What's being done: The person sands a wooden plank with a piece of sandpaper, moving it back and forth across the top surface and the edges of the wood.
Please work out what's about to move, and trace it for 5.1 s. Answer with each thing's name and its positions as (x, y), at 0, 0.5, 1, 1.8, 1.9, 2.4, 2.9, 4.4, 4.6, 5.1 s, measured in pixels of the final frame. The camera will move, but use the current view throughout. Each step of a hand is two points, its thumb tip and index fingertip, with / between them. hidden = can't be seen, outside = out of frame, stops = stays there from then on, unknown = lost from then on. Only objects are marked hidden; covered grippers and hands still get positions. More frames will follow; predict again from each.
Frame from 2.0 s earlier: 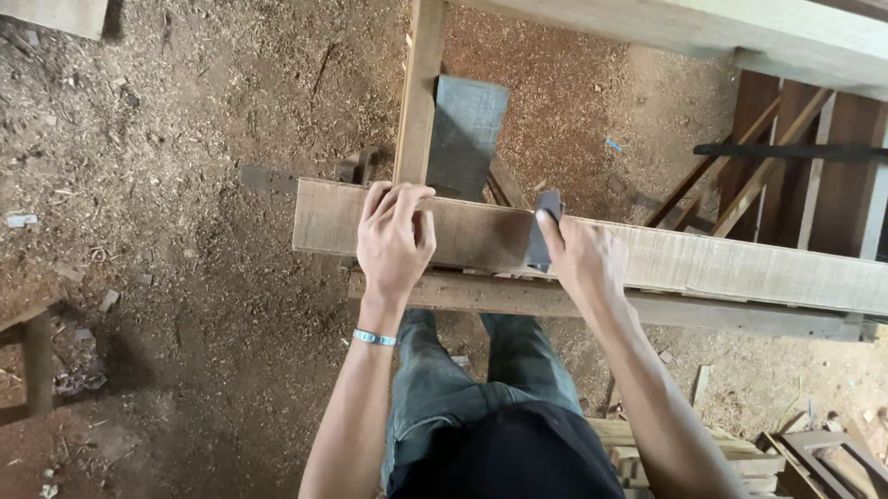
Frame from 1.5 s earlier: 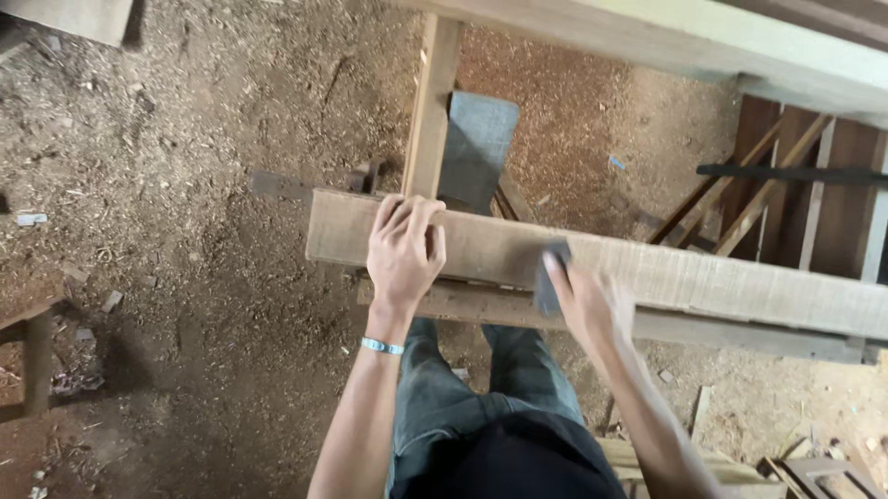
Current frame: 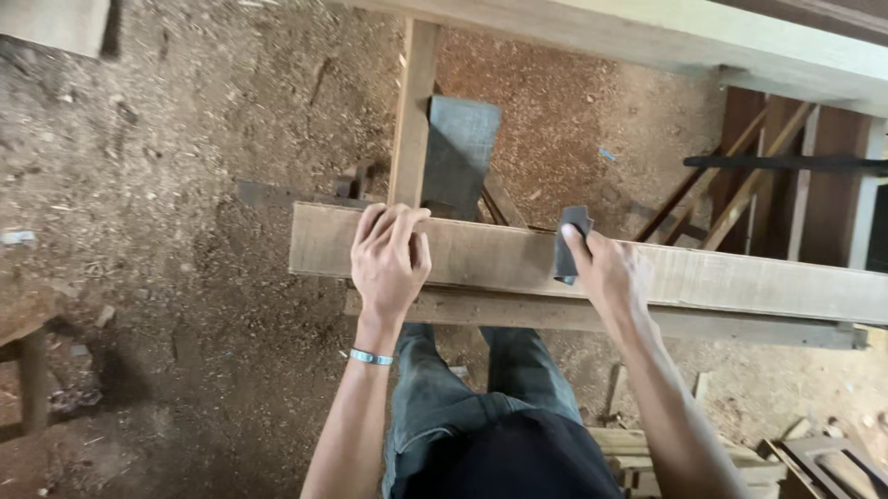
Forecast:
folded dark gray sandpaper: (572, 244) (590, 261) (591, 280) (589, 285) (590, 291) (571, 267) (551, 258) (555, 283) (531, 249) (551, 272)
left hand: (413, 227)/(421, 213) (410, 227)/(417, 213) (405, 229)/(414, 213) (406, 225)/(415, 212) (406, 226)/(414, 213) (402, 227)/(414, 216) (391, 220)/(411, 213) (477, 233)/(475, 213) (480, 229)/(479, 210) (482, 228)/(481, 209)
right hand: (572, 255)/(575, 276) (597, 258)/(605, 280) (587, 255)/(594, 279) (584, 267)/(588, 291) (581, 265)/(588, 290) (569, 267)/(576, 291) (558, 266)/(574, 285) (545, 261)/(555, 266) (540, 251)/(551, 262) (546, 250)/(549, 259)

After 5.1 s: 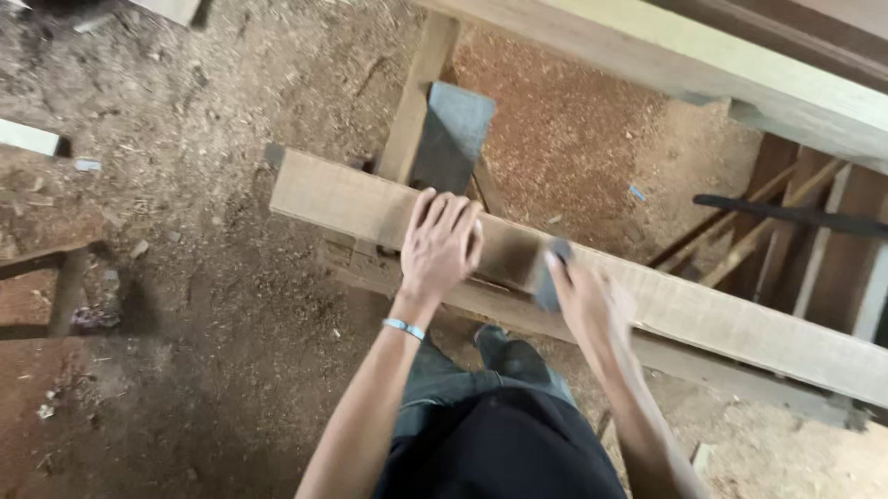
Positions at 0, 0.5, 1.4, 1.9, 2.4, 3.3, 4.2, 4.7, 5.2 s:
folded dark gray sandpaper: (552, 273) (614, 255) (609, 297) (581, 294) (580, 279) (615, 269) (600, 266) (593, 275) (591, 272)
left hand: (478, 219)/(478, 202) (516, 275)/(509, 229) (628, 332)/(611, 276) (572, 292)/(557, 291) (623, 331)/(624, 281) (618, 280)/(611, 267) (610, 272)/(602, 251) (591, 289)/(618, 257) (591, 288)/(612, 258)
right hand: (545, 249)/(553, 262) (619, 239)/(599, 256) (622, 282)/(596, 310) (596, 286)/(589, 296) (573, 284)/(572, 294) (649, 272)/(639, 274) (659, 281)/(643, 272) (692, 255)/(697, 248) (681, 254)/(681, 251)

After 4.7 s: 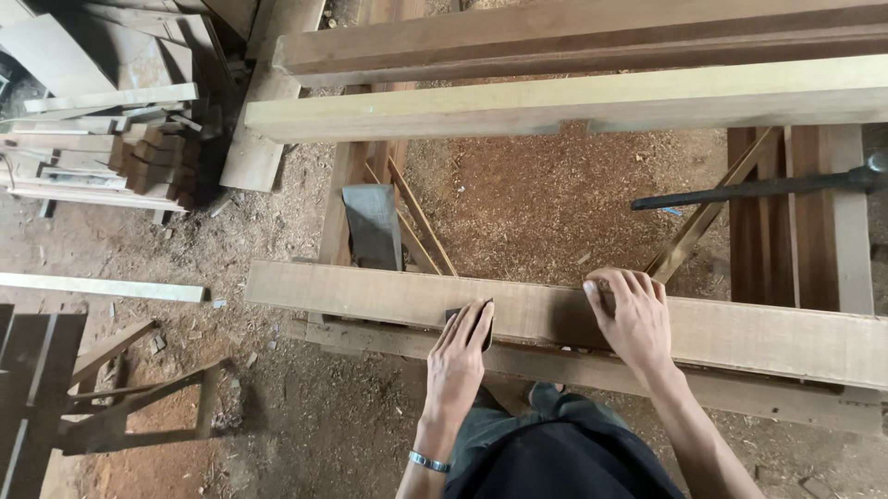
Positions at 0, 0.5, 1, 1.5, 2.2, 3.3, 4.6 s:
folded dark gray sandpaper: (470, 324) (468, 321) (468, 322) (398, 301) (358, 296) (450, 306) (395, 288)
left hand: (476, 337)/(489, 303) (474, 336)/(487, 305) (479, 339)/(490, 307) (412, 307)/(418, 287) (379, 305)/(386, 281) (438, 326)/(453, 299) (379, 293)/(386, 287)

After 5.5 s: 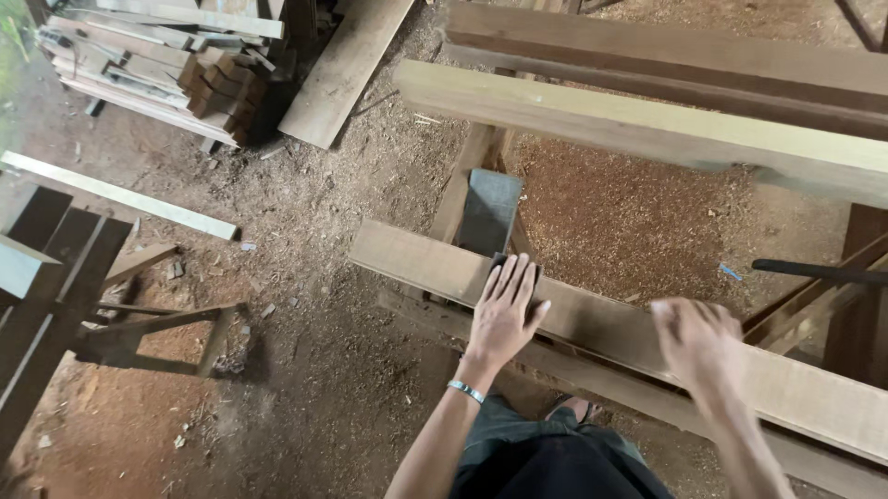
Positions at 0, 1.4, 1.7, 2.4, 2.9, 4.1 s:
folded dark gray sandpaper: (515, 274) (487, 291) (358, 264) (297, 259) (334, 253) (427, 266)
left hand: (546, 303)/(531, 264) (470, 314)/(486, 285) (364, 286)/(374, 262) (328, 268)/(327, 245) (351, 266)/(350, 253) (427, 289)/(430, 273)
right hand: (662, 310)/(670, 314) (616, 299)/(639, 324) (624, 300)/(646, 318) (641, 308)/(661, 319) (639, 308)/(658, 314) (629, 311)/(653, 318)

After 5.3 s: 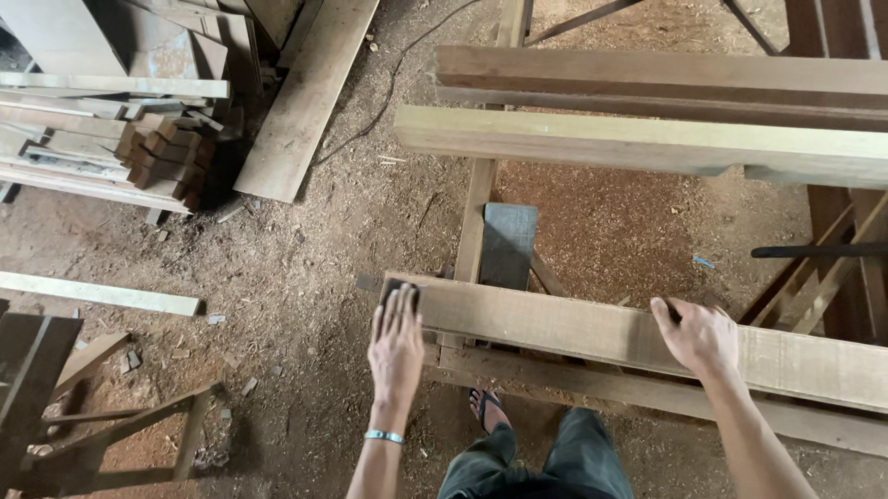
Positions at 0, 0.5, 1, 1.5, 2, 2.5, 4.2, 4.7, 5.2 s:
folded dark gray sandpaper: (400, 297) (381, 281) (388, 267) (387, 264) (385, 260) (376, 306) hidden (734, 398) (840, 446)
left hand: (418, 313)/(409, 289) (403, 295)/(392, 273) (408, 279)/(396, 256) (407, 276)/(397, 255) (403, 273)/(391, 252) (400, 319)/(384, 293) (499, 314)/(485, 297) (674, 360)/(658, 357) (731, 402)/(742, 343)
right hand: (656, 300)/(667, 313) (647, 295)/(660, 311) (655, 298)/(663, 305) (657, 302)/(667, 304) (656, 298)/(667, 301) (630, 313)/(641, 322) (629, 352)/(625, 323) (873, 438)/(800, 371) (837, 420)/(824, 424)

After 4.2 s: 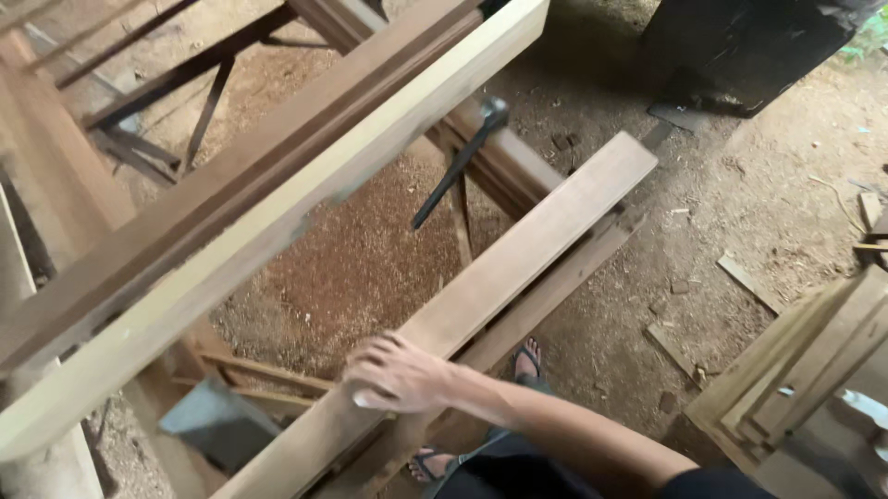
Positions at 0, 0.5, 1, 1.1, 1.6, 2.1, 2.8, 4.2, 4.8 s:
folded dark gray sandpaper: hidden (455, 333) (534, 284) (547, 291) (552, 283) (634, 186) (603, 188) (575, 195) (566, 197)
left hand: (271, 470)/(260, 461) (419, 338)/(421, 336) (463, 331)/(425, 290) (459, 336)/(417, 289) (450, 341)/(407, 293) (424, 359)/(397, 324) (543, 233)/(512, 201) (568, 215)/(523, 174) (562, 221)/(522, 170)
right hand: (356, 399)/(345, 372) (495, 300)/(448, 285) (513, 272)/(517, 277) (522, 276)/(531, 287) (538, 291)/(548, 278) (630, 179)/(639, 183) (606, 180)/(597, 188) (580, 195)/(572, 182) (565, 197)/(553, 186)

